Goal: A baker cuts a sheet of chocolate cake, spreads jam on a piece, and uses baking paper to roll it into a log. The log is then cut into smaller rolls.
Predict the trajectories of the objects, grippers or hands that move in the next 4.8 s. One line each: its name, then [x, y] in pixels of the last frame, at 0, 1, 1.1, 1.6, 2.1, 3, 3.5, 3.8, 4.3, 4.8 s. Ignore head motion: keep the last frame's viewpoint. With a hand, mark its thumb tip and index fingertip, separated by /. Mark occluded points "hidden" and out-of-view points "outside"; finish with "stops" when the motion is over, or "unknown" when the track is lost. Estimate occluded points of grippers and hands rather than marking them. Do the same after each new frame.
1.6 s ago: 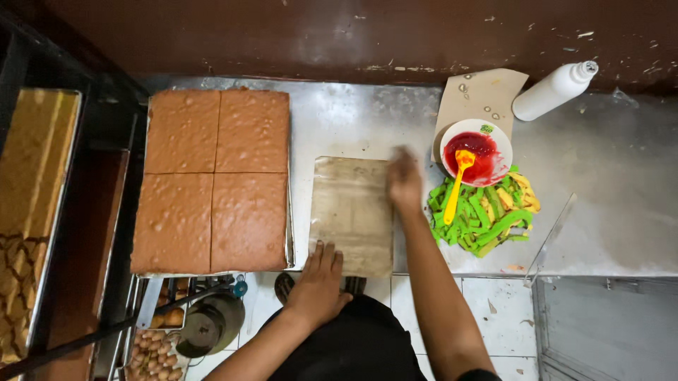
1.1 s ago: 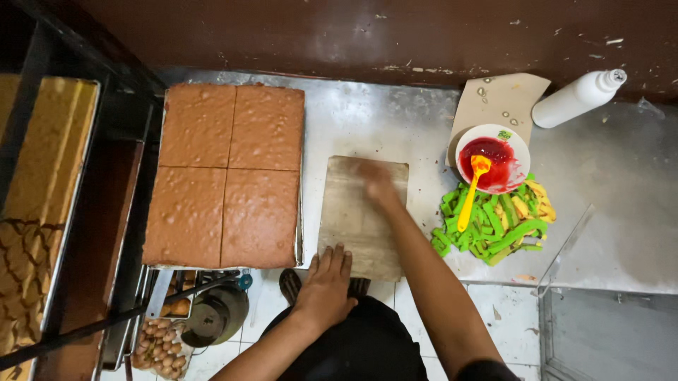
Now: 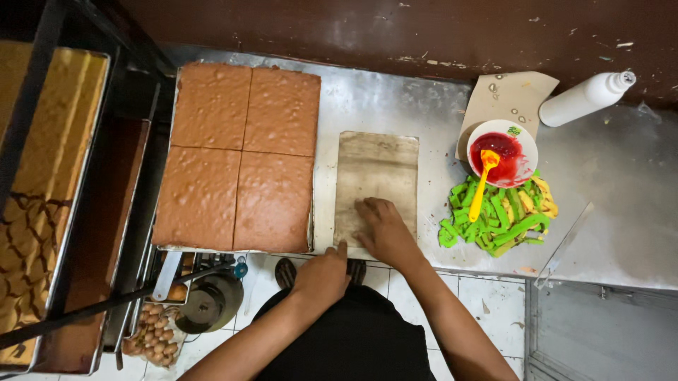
rectangular piece of chocolate cake: [198, 199] [198, 199] [198, 199] [198, 199] [198, 199] [198, 199] [207, 202] [204, 201] [233, 238] [408, 199]
left hand: [347, 274]/[341, 244] [354, 285]/[341, 247] [355, 285]/[343, 252] [350, 279]/[336, 243] [329, 310]/[324, 297] [150, 220]/[138, 211] [189, 186]/[174, 189] [197, 190]/[183, 173] [237, 249]/[240, 238] [363, 285]/[360, 248]
right hand: [359, 234]/[356, 207] [354, 244]/[346, 220] [350, 248]/[344, 221] [387, 291]/[381, 285] [392, 307]/[402, 332] [332, 302]/[325, 338] [248, 279]/[248, 273] [239, 233]/[245, 222] [284, 192]/[249, 211] [382, 195]/[351, 201]

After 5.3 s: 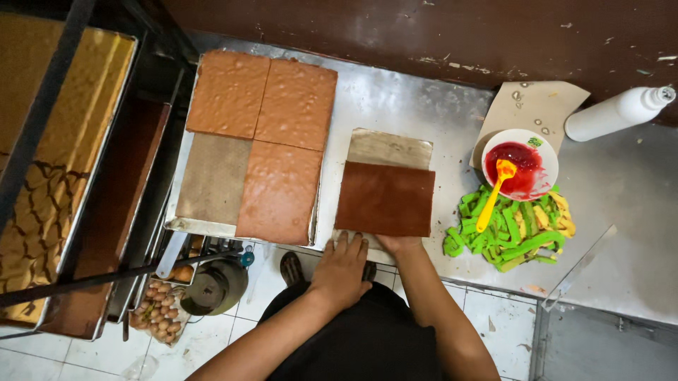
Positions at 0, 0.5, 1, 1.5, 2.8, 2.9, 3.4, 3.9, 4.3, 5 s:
yellow spatula: [495, 194] [495, 194] [495, 194] [495, 194] [559, 178] [554, 170] [532, 196] [454, 205] [440, 228] [398, 197]
left hand: [371, 284]/[364, 240] [365, 284]/[365, 241] [361, 285]/[366, 242] [357, 284]/[365, 241] [359, 285]/[365, 240] [360, 284]/[365, 239] [362, 284]/[365, 239] [361, 288]/[366, 240] [355, 288]/[365, 242] [349, 287]/[366, 241]
right hand: [412, 190]/[389, 188] [430, 196]/[430, 191] [416, 231]/[433, 203] [398, 239]/[433, 207] [606, 208]/[595, 203] [596, 203]/[586, 196] [555, 218]/[555, 208] [472, 239]/[475, 228] [463, 276]/[460, 255] [405, 241]/[406, 226]

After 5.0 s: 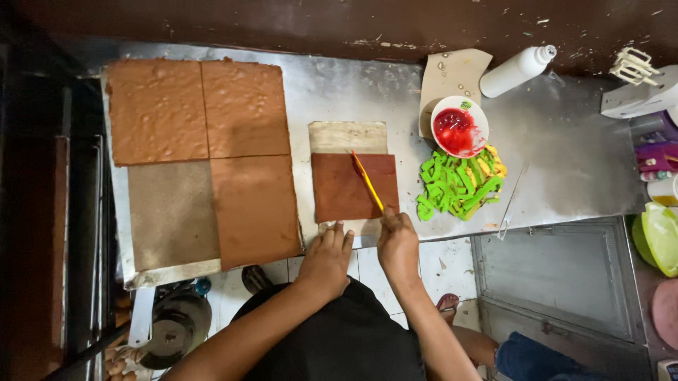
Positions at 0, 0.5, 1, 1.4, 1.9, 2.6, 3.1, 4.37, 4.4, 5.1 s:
yellow spatula: [368, 182] [346, 178] [357, 200] [395, 200] [381, 207] [474, 157] [406, 191] [366, 212] [375, 204] [405, 222]
right hand: [385, 221]/[382, 207] [368, 220]/[363, 201] [387, 232]/[382, 236] [430, 227]/[420, 217] [426, 225]/[416, 218] [506, 175]/[497, 173] [433, 222]/[432, 215] [397, 235]/[389, 241] [404, 232]/[397, 235] [448, 247]/[434, 235]

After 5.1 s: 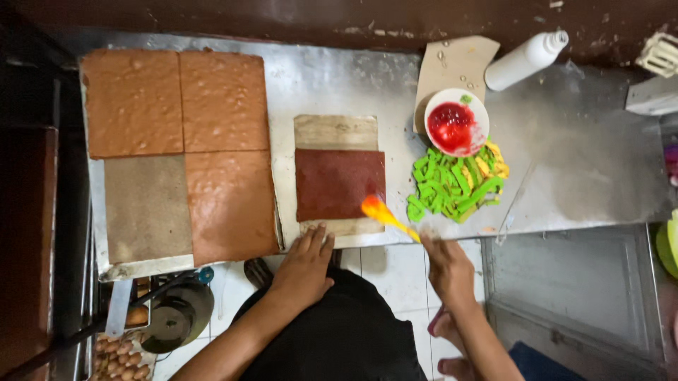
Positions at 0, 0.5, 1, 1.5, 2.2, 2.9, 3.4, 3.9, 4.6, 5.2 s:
yellow spatula: [393, 220] [387, 198] [356, 215] [336, 174] [393, 177] [399, 231] [465, 143] [471, 165] stops
left hand: [330, 281]/[331, 235] [328, 282]/[330, 235] [325, 284]/[329, 236] [325, 284]/[330, 236] [326, 281]/[329, 235] [329, 280]/[333, 233] [332, 274]/[329, 234] [328, 265]/[317, 230] [318, 242]/[317, 235] [328, 228]/[325, 233]
right hand: [437, 248]/[422, 235] [426, 226]/[415, 217] [382, 251]/[379, 240] [364, 211]/[358, 195] [404, 209]/[404, 205] [449, 259]/[431, 236] [476, 164]/[481, 156] [380, 217]/[389, 197] [370, 229]/[376, 231] [355, 237]/[362, 226]

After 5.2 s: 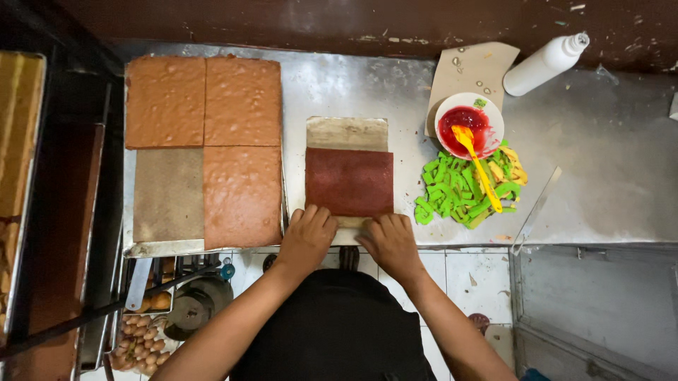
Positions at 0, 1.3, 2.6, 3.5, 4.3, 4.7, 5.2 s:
sheet of brown baking paper: [347, 143] [339, 161] stops
left hand: [333, 225]/[330, 229] [340, 204]/[332, 179] [346, 232]/[354, 222] [346, 232]/[352, 222] [329, 232]/[337, 222] [325, 237]/[332, 227] [317, 230]/[321, 228]
right hand: [359, 237]/[366, 225] [357, 197]/[362, 195] [375, 223]/[366, 216] [374, 227]/[359, 218] [374, 223]/[355, 218] [374, 222]/[360, 217] [384, 209]/[373, 207]

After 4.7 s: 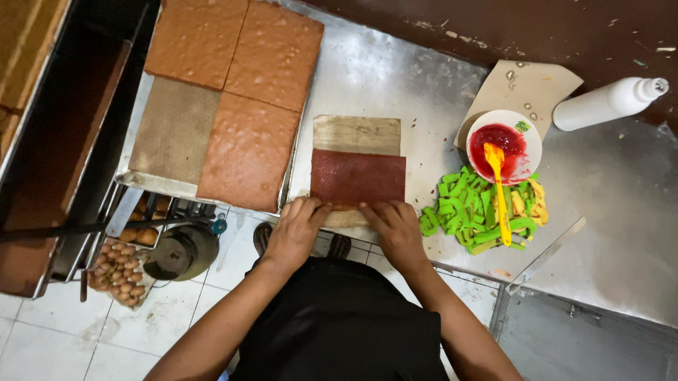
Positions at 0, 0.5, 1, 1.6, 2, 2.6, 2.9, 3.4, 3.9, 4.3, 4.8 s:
sheet of brown baking paper: [357, 145] [356, 144] [356, 145] [366, 142] [366, 141] [361, 135] [364, 129] [362, 159] [363, 167] [363, 173] [362, 175]
rectangular piece of chocolate cake: [358, 180] [356, 177] [357, 160] hidden hidden hidden hidden hidden hidden hidden hidden
left hand: [319, 219]/[329, 211] [313, 209]/[318, 208] [320, 169]/[318, 165] [338, 114]/[335, 116] [346, 138]/[352, 131] [346, 155]/[356, 139] [349, 155]/[355, 131] [351, 181]/[353, 158] [344, 197]/[339, 165] [340, 195]/[340, 167] [356, 204]/[358, 175]
right hand: [372, 217]/[359, 209] [387, 207]/[377, 203] [387, 177]/[389, 174] [392, 135]/[391, 130] [387, 136]/[385, 128] [383, 134]/[381, 124] [363, 160]/[364, 131] [355, 189]/[365, 164] [373, 199]/[383, 172] [375, 207]/[382, 176] [366, 209]/[372, 182]

